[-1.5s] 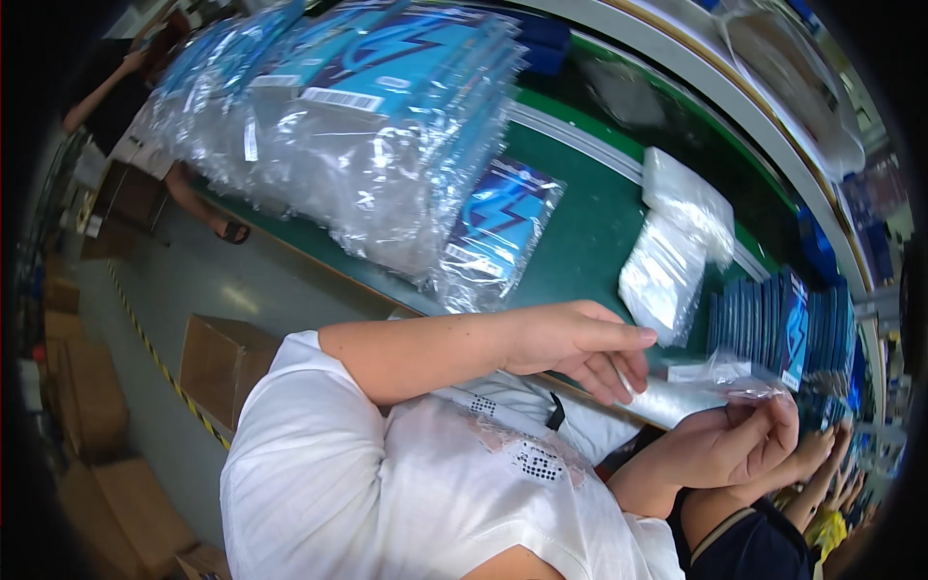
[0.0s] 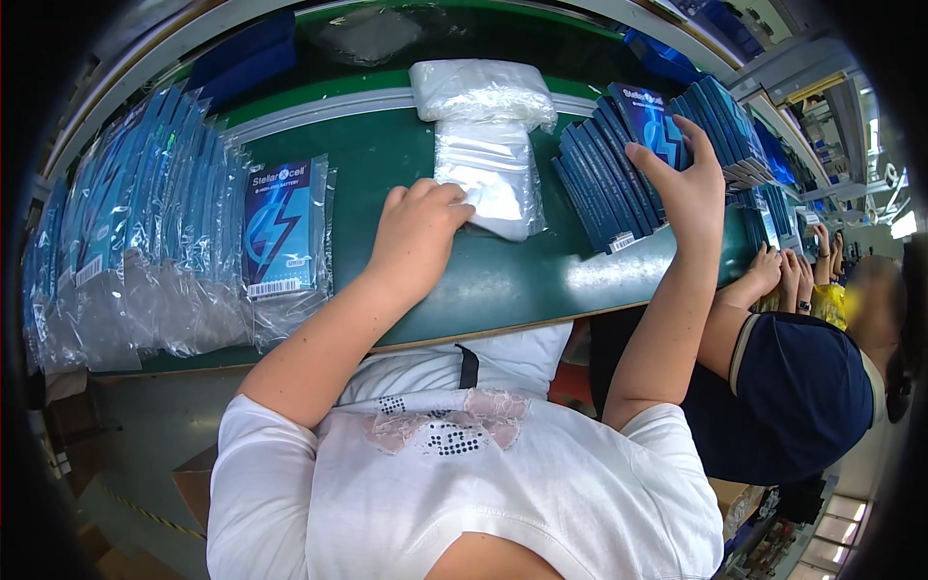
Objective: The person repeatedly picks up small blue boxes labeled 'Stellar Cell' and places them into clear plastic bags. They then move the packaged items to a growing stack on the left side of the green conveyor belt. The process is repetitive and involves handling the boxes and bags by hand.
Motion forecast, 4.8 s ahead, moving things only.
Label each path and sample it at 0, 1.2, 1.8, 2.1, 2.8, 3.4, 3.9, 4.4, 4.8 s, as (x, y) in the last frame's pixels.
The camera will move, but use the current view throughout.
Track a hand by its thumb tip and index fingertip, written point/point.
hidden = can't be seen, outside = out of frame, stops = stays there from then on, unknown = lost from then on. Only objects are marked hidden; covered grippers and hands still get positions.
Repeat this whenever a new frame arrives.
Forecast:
blue Stellar Cell box: (652, 133) (509, 306) (499, 280) (499, 267) (446, 179) (422, 238) (283, 222) (275, 226) (275, 226)
blue Stellar Cell box: hidden (652, 154) (652, 154) (652, 154) (652, 154) (652, 154) (652, 154) (640, 140) (661, 241)
clear plastic bag: hidden (484, 184) (486, 180) (489, 185) (447, 204) (409, 257) (286, 253) (278, 247) (278, 247)
left hand: (448, 226)/(468, 206) (447, 216)/(450, 208) (440, 219)/(448, 206) (454, 257)/(470, 226) (439, 295)/(468, 285) (362, 273)/(373, 185) (324, 249)/(316, 185) (445, 219)/(461, 208) (463, 223)/(467, 191)
right hand: (634, 145)/(676, 123) (534, 291)/(503, 245) (512, 259)/(505, 224) (513, 260)/(519, 249) (470, 289)/(504, 206) (423, 476)/(359, 427) (606, 207)/(615, 159) (621, 159)/(668, 127) (712, 226)/(642, 163)

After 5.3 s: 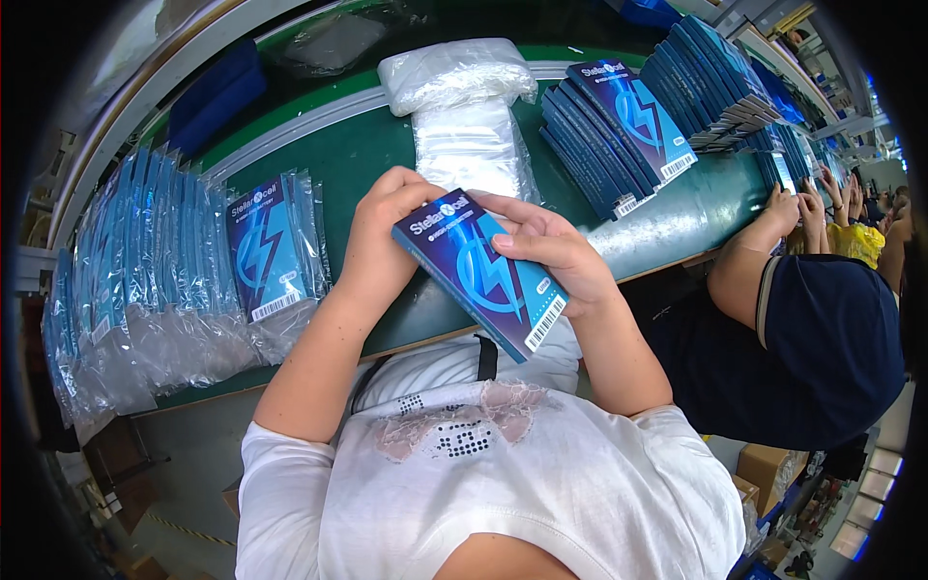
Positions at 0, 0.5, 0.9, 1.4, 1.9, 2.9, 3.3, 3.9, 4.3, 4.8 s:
blue Stellar Cell box: (483, 273) (497, 264) (478, 241) (481, 135) (358, 220) (257, 238) stops
blue Stellar Cell box: (635, 119) (635, 119) (635, 119) (635, 119) (635, 119) (640, 159) (525, 321) (494, 309) (494, 278) (439, 254)
clear plastic bag: (467, 159) (469, 158) (471, 185) (486, 175) (351, 245) (263, 259) stops
clear plastic bag: hidden hidden hidden hidden hidden (472, 166) (476, 172) (476, 178) (468, 176) (403, 209)
left hand: (441, 217)/(449, 199) (415, 207)/(422, 192) (420, 201)/(408, 183) (454, 264)/(488, 259) (322, 270)/(322, 200) (448, 228)/(452, 218) (453, 233)/(456, 218) (447, 222)/(445, 216) (430, 251)/(446, 225) (421, 237)/(419, 203)
right hand: (503, 240)/(474, 205) (508, 239)/(497, 193) (508, 232)/(518, 244) (526, 255)/(530, 196) (415, 398)/(364, 353) (588, 197)/(669, 114) (546, 300)/(515, 257) (503, 289)/(483, 239) (505, 256)/(505, 226) (457, 286)/(461, 243)

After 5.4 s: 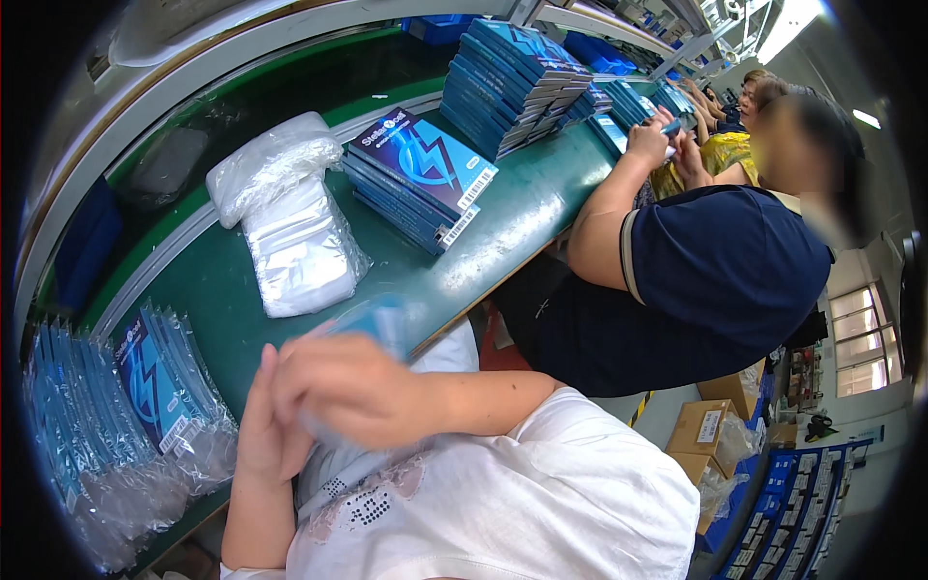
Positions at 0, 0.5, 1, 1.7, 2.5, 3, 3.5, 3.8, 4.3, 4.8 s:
blue Stellar Cell box: (370, 333) (144, 373) (145, 389) (145, 389) (145, 389) (145, 389) (145, 389) (145, 389) hidden hidden
blue Stellar Cell box: (426, 159) (426, 159) (409, 147) (370, 367) (339, 305) (272, 311) (352, 324) (253, 317) (154, 371) (140, 381)
clear plastic bag: (355, 355) (154, 393) (155, 407) (155, 407) (155, 407) (155, 407) (155, 407) (155, 407) hidden hidden
clear plastic bag: hidden hidden (299, 254) (299, 256) (300, 254) (202, 253) (335, 342) (249, 344) (165, 391) (151, 400)
left hand: (264, 351)/(314, 327) (164, 408)/(124, 354) (294, 326)/(300, 284) (287, 301)/(286, 289) (292, 314)/(290, 307) (238, 307)/(249, 282) (265, 325)/(328, 311) (224, 378)/(207, 310) (188, 365)/(147, 324) (284, 306)/(291, 286)
right hand: (305, 405)/(290, 410) (302, 369)/(270, 323) (395, 163)/(430, 115) (370, 337)/(330, 309) (350, 280)/(350, 268) (321, 353)/(303, 295) (319, 396)/(294, 401) (319, 478)/(267, 467) (398, 186)/(389, 167) (392, 205)/(435, 129)

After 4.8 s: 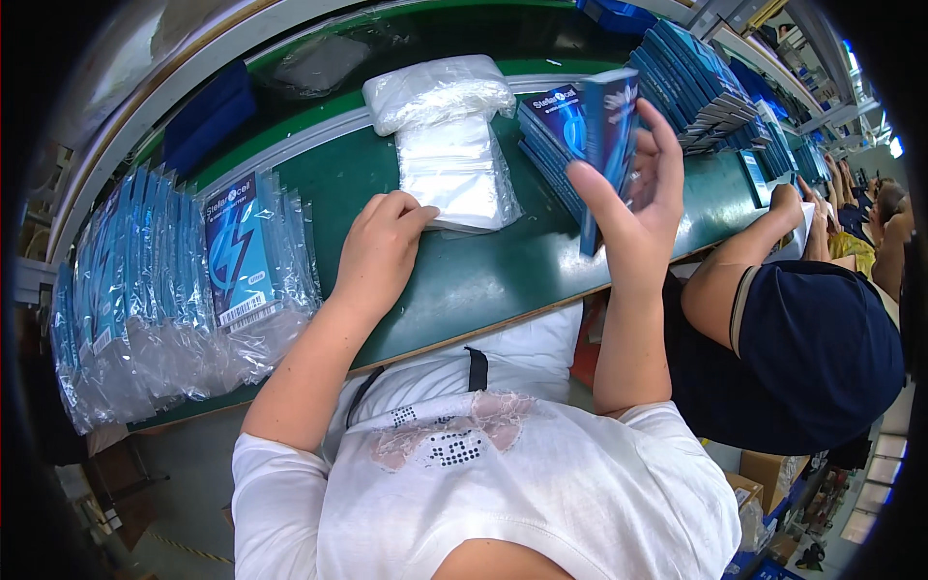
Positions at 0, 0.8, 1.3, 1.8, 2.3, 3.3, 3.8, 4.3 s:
blue Stellar Cell box: (609, 152) (482, 275) (455, 240) (435, 162) (401, 249) (231, 247) stops
blue Stellar Cell box: (563, 123) (563, 123) (563, 123) (563, 123) (563, 123) (592, 141) (471, 305) (489, 275)
clear plastic bag: (455, 177) (454, 175) (444, 187) (444, 187) (383, 264) (239, 270) stops
left hand: (417, 227)/(431, 211) (404, 226)/(407, 216) (407, 225)/(409, 208) (423, 257)/(465, 253) (321, 256)/(350, 216) (421, 232)/(437, 216) (423, 227)/(436, 210) (420, 225)/(423, 214)
right hand: (577, 164)/(625, 110) (492, 250)/(475, 219) (475, 230)/(484, 242) (477, 254)/(486, 170) (399, 418)/(345, 375) (564, 174)/(624, 110) (486, 273)/(453, 236) (496, 251)/(508, 197)

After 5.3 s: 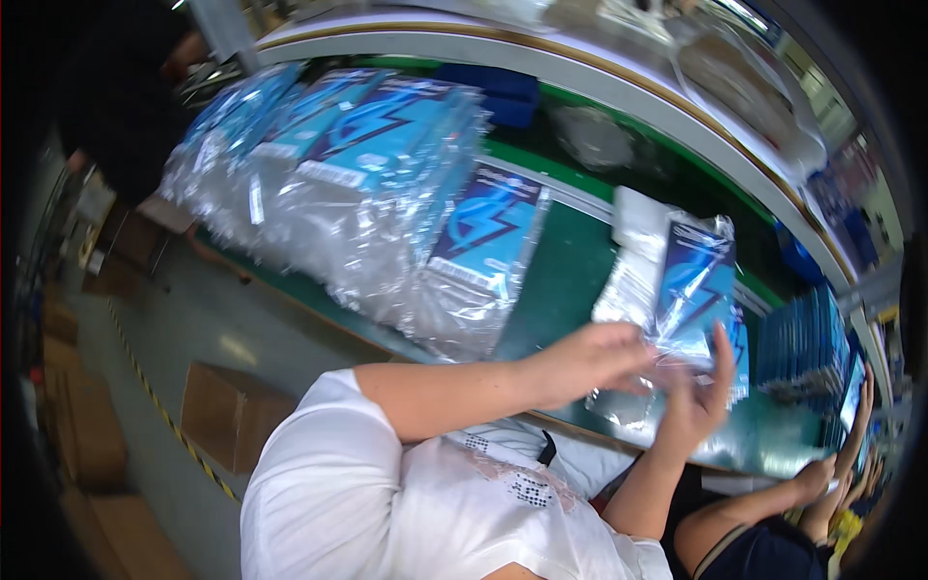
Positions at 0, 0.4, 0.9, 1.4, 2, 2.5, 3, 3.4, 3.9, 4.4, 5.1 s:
blue Stellar Cell box: (693, 294) (676, 345) (490, 215) (489, 215) (489, 215) (489, 215) (489, 215) (489, 215) (489, 215) (489, 215) hidden
blue Stellar Cell box: (737, 355) (737, 355) (737, 355) (721, 335) (661, 470) (611, 444) (608, 423) (617, 400) (708, 361) (662, 331) (481, 222)
clear plastic bag: (686, 312) (664, 356) (487, 247) (479, 236) (479, 236) (479, 236) (479, 236) (479, 236) (479, 236) (479, 236) hidden
clear plastic bag: hidden hidden (624, 389) (627, 380) (641, 358) (632, 344) (632, 340) (630, 352) (691, 388) (644, 339) (483, 265)
left hand: (646, 349)/(657, 355) (657, 345)/(667, 352) (501, 270)/(509, 211) (596, 408)/(607, 401) (613, 386)/(620, 378) (602, 366)/(606, 361) (593, 360)/(603, 350) (618, 374)/(615, 354) (630, 414)/(636, 406) (614, 329)/(639, 331) (294, 316)/(304, 289)
right hand: (670, 372)/(722, 333) (589, 402)/(592, 372) (666, 373)/(666, 352) (702, 343)/(744, 326) (692, 463)/(657, 430) (636, 435)/(630, 399) (628, 419)/(636, 388) (633, 409)/(625, 417) (716, 437)/(717, 436) (566, 426)/(560, 412) (569, 227)/(567, 195)

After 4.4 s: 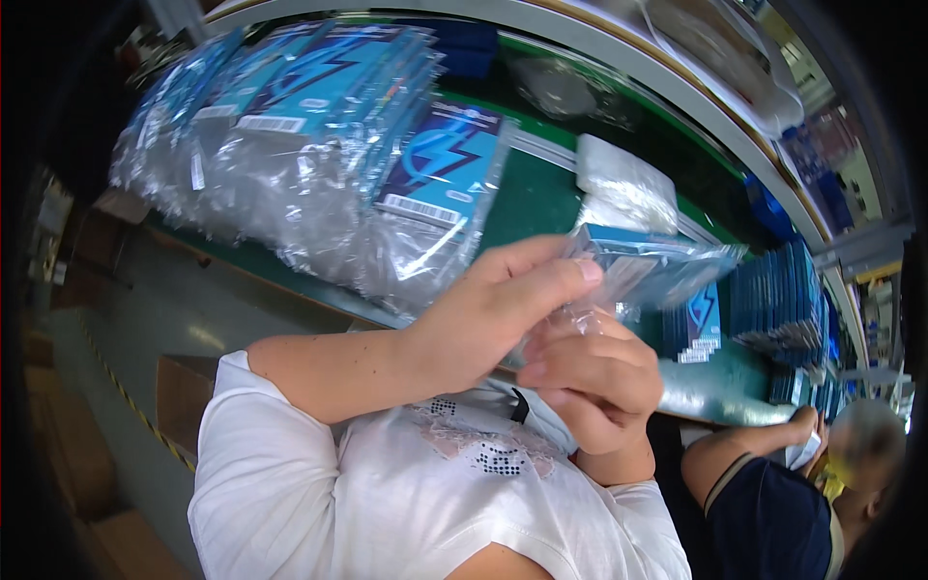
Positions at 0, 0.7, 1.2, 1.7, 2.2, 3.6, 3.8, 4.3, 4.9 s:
blue Stellar Cell box: (645, 271) (437, 162) (437, 162) (437, 162) (437, 162) (449, 129) (440, 121) (412, 112) (425, 115)
clear plastic bag: (624, 283) (441, 209) (441, 209) (441, 209) (441, 209) (438, 158) (428, 149) (401, 138) (415, 139)
stack of bagged blue boxes: (162, 123) (162, 123) (162, 123) (170, 156) (168, 151) (171, 104) stops
bunch of stacked bagged blue boxes: (304, 145) (304, 145) (304, 145) (304, 145) (304, 145) (321, 132) (314, 126) (293, 125) (318, 134)
left hand: (590, 270)/(617, 274) (240, 283)/(248, 251) (283, 180)/(293, 165) (272, 178)/(276, 160) (255, 171)/(260, 155) (251, 156)/(272, 147) (246, 151)/(268, 144) (235, 155)/(257, 149) (339, 318)/(339, 303)
right hand: (543, 381)/(536, 366) (534, 168)/(530, 139) (548, 167)/(522, 155) (550, 164)/(529, 158) (545, 160)/(527, 151) (494, 166)/(441, 159) (483, 161)/(434, 153) (456, 155)/(416, 152) (651, 242)/(671, 213)

